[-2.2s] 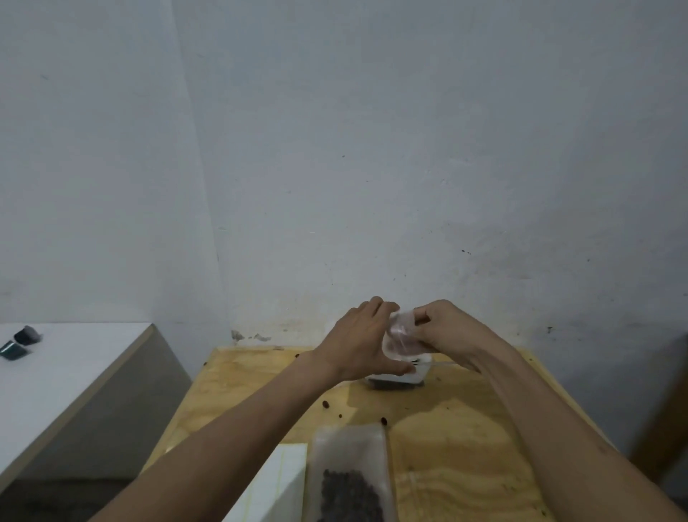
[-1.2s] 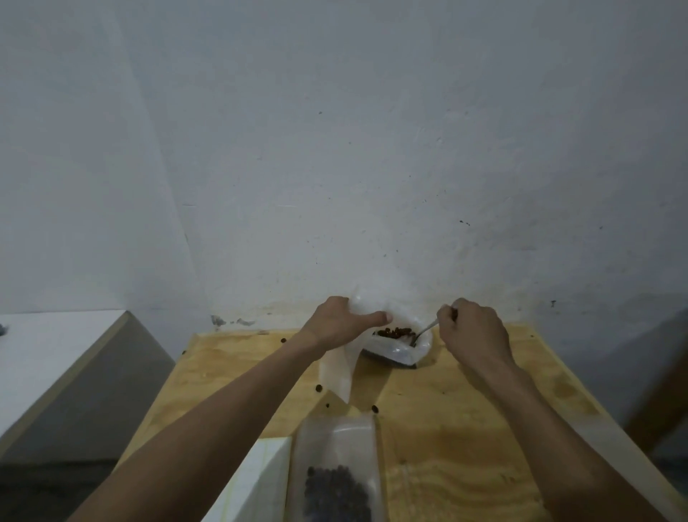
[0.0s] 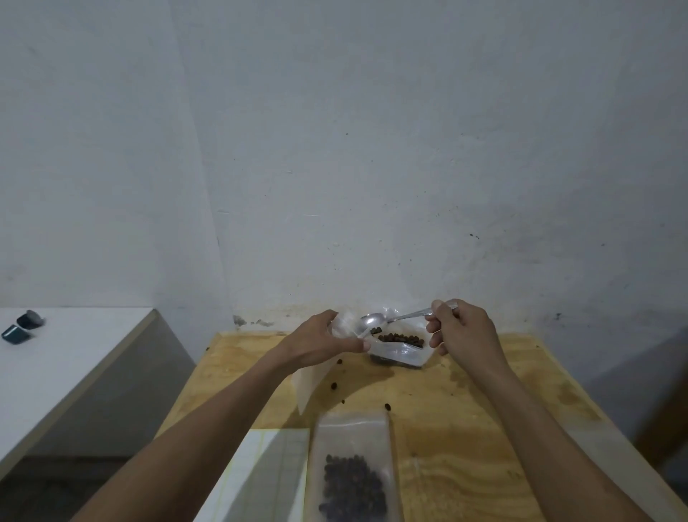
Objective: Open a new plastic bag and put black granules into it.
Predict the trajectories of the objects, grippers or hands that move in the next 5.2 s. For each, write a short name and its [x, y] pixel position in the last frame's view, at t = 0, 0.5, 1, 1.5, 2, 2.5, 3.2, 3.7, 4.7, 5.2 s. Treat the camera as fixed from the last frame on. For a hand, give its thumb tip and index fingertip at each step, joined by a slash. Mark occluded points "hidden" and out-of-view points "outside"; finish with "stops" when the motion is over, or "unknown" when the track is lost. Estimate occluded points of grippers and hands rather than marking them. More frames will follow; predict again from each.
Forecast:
metal spoon: [402, 316] [422, 314] [437, 341] [430, 314] [407, 316] [437, 321] [424, 332] [406, 301] hidden hidden
translucent plastic zip bag: [321, 365] [319, 367] [355, 358] [325, 360] [318, 363] [335, 360] [330, 359] [337, 361] [375, 326] [385, 358]
left hand: [370, 343]/[350, 330] [372, 341]/[347, 322] [411, 331]/[391, 332] [376, 332]/[354, 326] [367, 328]/[347, 323] [385, 325]/[364, 321] [386, 331]/[360, 325] [386, 335]/[366, 323] [378, 264]/[358, 268] [375, 291]/[377, 300]
right hand: [439, 303]/[430, 322] [456, 299]/[445, 317] [471, 330]/[467, 356] [471, 310]/[458, 323] [443, 302]/[432, 323] [471, 308]/[461, 326] [459, 330]/[443, 347] [438, 281]/[429, 304] [384, 340]/[380, 340] [393, 302]/[393, 302]

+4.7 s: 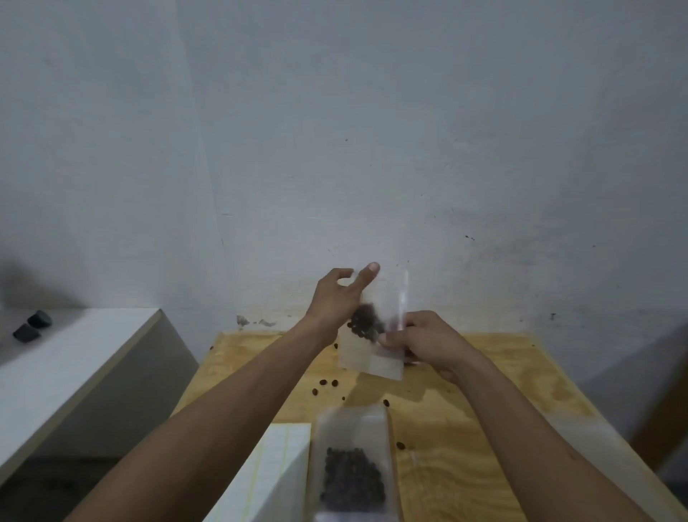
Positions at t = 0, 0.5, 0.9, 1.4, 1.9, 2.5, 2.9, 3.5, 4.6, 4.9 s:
translucent plastic zip bag: [374, 323] [383, 354] [372, 357] [361, 351] [352, 435] [353, 463] stops
translucent plastic zip bag: hidden hidden hidden hidden [626, 494] [626, 494] [626, 494] [617, 474] [456, 346] [450, 326]
left hand: [376, 263]/[358, 268] [374, 290]/[376, 298] [366, 297]/[364, 315] [341, 297]/[338, 310] [335, 417]/[317, 415] [376, 405]/[356, 383] [548, 444]/[535, 441] [564, 439]/[537, 435] [448, 308]/[433, 310] [422, 306]/[426, 320]
right hand: [382, 337]/[379, 336] [391, 299]/[391, 299] [381, 310]/[400, 316] [387, 312]/[398, 338] [371, 420]/[387, 431] [417, 413]/[439, 427] [626, 449]/[656, 464] [649, 459]/[674, 472] [432, 286]/[441, 315] [436, 292]/[438, 317]

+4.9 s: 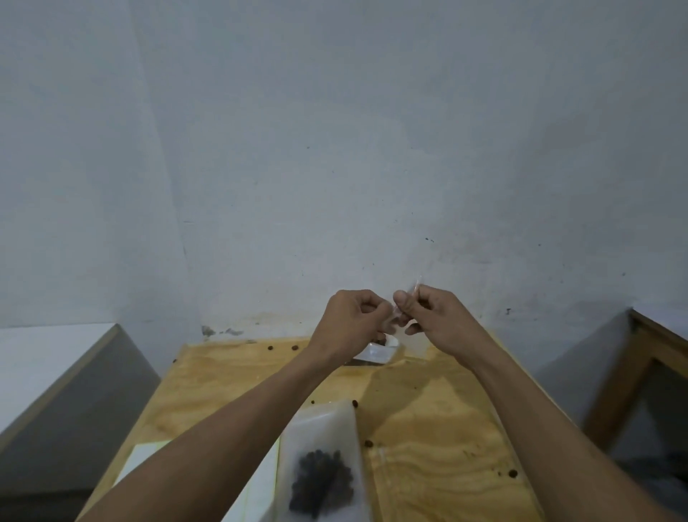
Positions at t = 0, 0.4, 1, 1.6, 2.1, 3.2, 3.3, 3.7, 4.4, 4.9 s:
metal spoon: hidden hidden hidden hidden [392, 342] [382, 300] [379, 301] [402, 311] [401, 330] [388, 298]
translucent plastic zip bag: [410, 323] [387, 318] [377, 330] [352, 323] [328, 360] [303, 359] [305, 363] [325, 359] [319, 354] [308, 363]
plastic-lined tub of black granules: [376, 349] [376, 349] [376, 349] [376, 349] [376, 349] [376, 349] [376, 349] [371, 338] stops
left hand: [384, 305]/[388, 319] [367, 297]/[371, 315] [383, 354]/[371, 292] [366, 336]/[347, 292] [362, 325]/[342, 333] [341, 345]/[321, 317] [344, 343]/[324, 318] [363, 327]/[349, 323] [357, 327]/[348, 326] [354, 337]/[331, 325]
right hand: [395, 291]/[399, 315] [395, 301]/[414, 315] [394, 322]/[400, 323] [382, 302]/[381, 308] [401, 338]/[407, 357] [422, 291]/[415, 304] [412, 284]/[406, 300] [423, 285]/[430, 306] [434, 322]/[426, 337] [427, 285]/[419, 300]

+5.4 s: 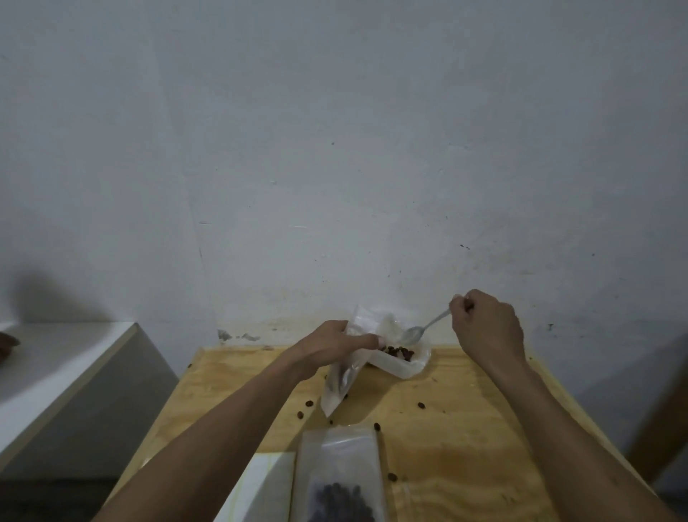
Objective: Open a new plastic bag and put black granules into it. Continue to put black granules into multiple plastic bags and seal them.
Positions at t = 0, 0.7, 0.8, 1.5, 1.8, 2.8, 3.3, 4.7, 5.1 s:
metal spoon: [432, 322] [428, 347] [428, 340] [407, 293] [424, 347] hidden hidden [437, 359] [437, 359]
translucent plastic zip bag: [346, 371] [336, 378] [333, 377] [325, 376] [335, 360] [366, 374] [369, 390] [344, 494] [342, 493]
left hand: [385, 342]/[375, 338] [385, 353]/[371, 340] [382, 353]/[366, 341] [372, 347]/[347, 335] [366, 313]/[335, 311] [366, 312]/[365, 319] [367, 316]/[366, 329] [325, 471]/[300, 472] [374, 420]/[359, 399]
right hand: [460, 294]/[465, 324] [465, 343]/[454, 360] [468, 335]/[457, 351] [447, 272]/[442, 296] [454, 330]/[452, 357] [393, 329]/[399, 318] [381, 326]/[384, 334] [362, 475]/[392, 488] [435, 433]/[473, 461]

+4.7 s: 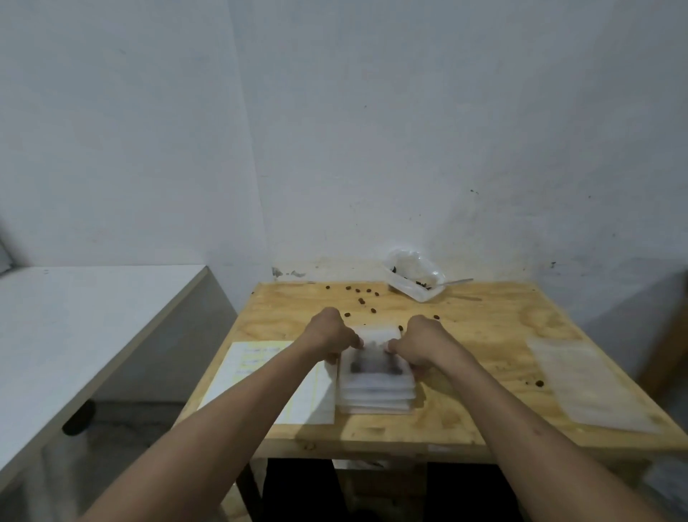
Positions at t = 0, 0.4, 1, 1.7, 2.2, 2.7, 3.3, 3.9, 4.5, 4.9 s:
translucent plastic zip bag: [589, 383] [589, 383] [574, 396] [508, 272] [450, 273] [452, 297] [424, 269] [427, 275] [369, 302] [372, 300]
left hand: [361, 344]/[344, 345] [397, 309]/[386, 300] [554, 355]/[543, 348] [505, 249]/[511, 248] [457, 232]/[452, 239] [423, 236]/[423, 257] [425, 275]/[426, 219] [431, 279]/[425, 239] [414, 254]/[389, 265] [410, 245]/[395, 268]
right hand: [389, 344]/[410, 349] [442, 315]/[468, 326] [586, 381]/[619, 376] [543, 218]/[530, 253] [439, 214]/[448, 237] [438, 234]/[442, 251] [443, 254]/[444, 250] [427, 257]/[429, 263] [451, 279]/[458, 302] [466, 259]/[467, 280]

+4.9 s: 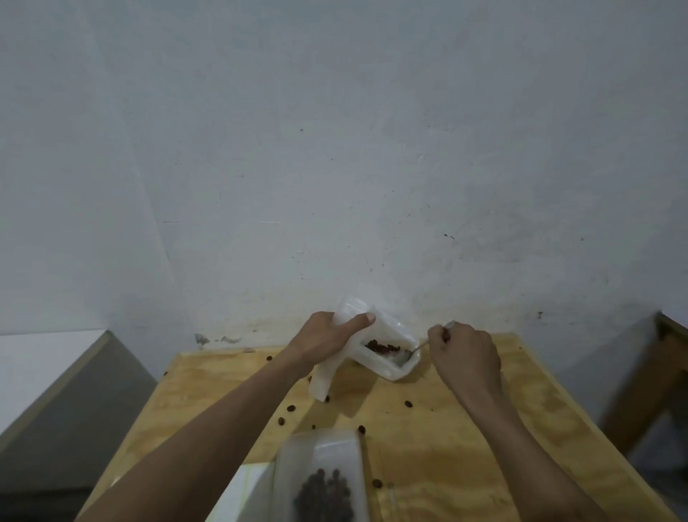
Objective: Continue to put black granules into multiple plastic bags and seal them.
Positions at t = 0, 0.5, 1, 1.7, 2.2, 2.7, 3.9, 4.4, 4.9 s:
metal spoon: [420, 346] [420, 360] [418, 332] [419, 348] [428, 360] [424, 361] hidden [414, 343] [426, 362]
translucent plastic zip bag: [330, 364] [324, 376] [312, 389] [336, 390] [356, 376] [342, 378] [347, 387] [348, 383] [359, 378]
plastic-lined tub of black granules: [385, 347] [392, 355] [385, 353] [392, 346] [405, 349] [392, 348] [386, 342] [388, 340] [401, 339]
left hand: [372, 313]/[354, 337] [393, 339]/[353, 345] [373, 366]/[361, 353] [397, 361]/[379, 354] [408, 337]/[389, 348] [392, 342]/[367, 352] [401, 367]/[383, 340] [399, 359]/[375, 365] [408, 345]/[390, 349]
right hand: [443, 328]/[446, 360] [449, 359]/[431, 371] [454, 329]/[442, 339] [437, 332]/[437, 357] [456, 351]/[446, 382] [456, 363]/[437, 373] [439, 339]/[444, 375] [419, 363]/[426, 373] [448, 357]/[440, 387]

